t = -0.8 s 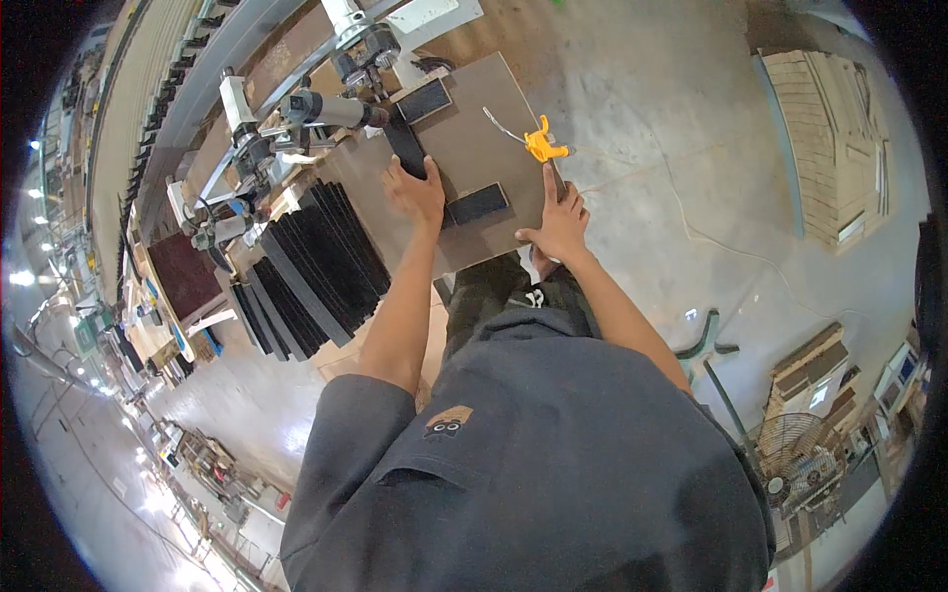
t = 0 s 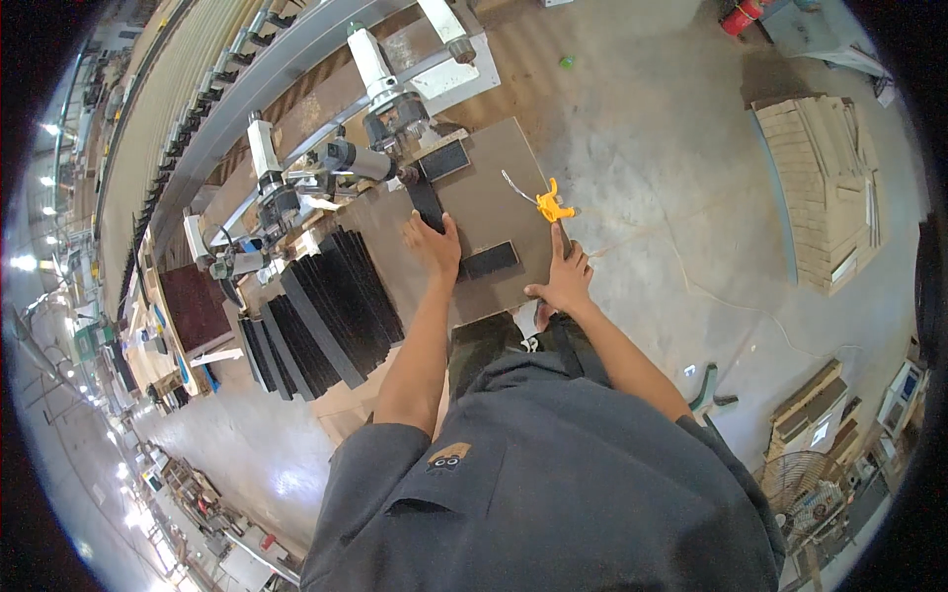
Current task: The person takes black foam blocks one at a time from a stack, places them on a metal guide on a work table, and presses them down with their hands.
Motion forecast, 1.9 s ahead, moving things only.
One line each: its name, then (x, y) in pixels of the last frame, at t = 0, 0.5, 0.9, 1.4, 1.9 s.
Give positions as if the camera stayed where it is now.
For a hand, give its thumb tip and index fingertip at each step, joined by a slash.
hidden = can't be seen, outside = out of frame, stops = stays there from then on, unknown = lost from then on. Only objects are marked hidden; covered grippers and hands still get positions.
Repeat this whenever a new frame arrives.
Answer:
black rectangular foam block: (427, 206) (427, 203) (430, 210) (426, 208) (352, 258)
left hand: (444, 215)/(413, 212) (444, 214)/(414, 210) (449, 221)/(417, 218) (445, 222)/(414, 219) (370, 274)/(351, 268)

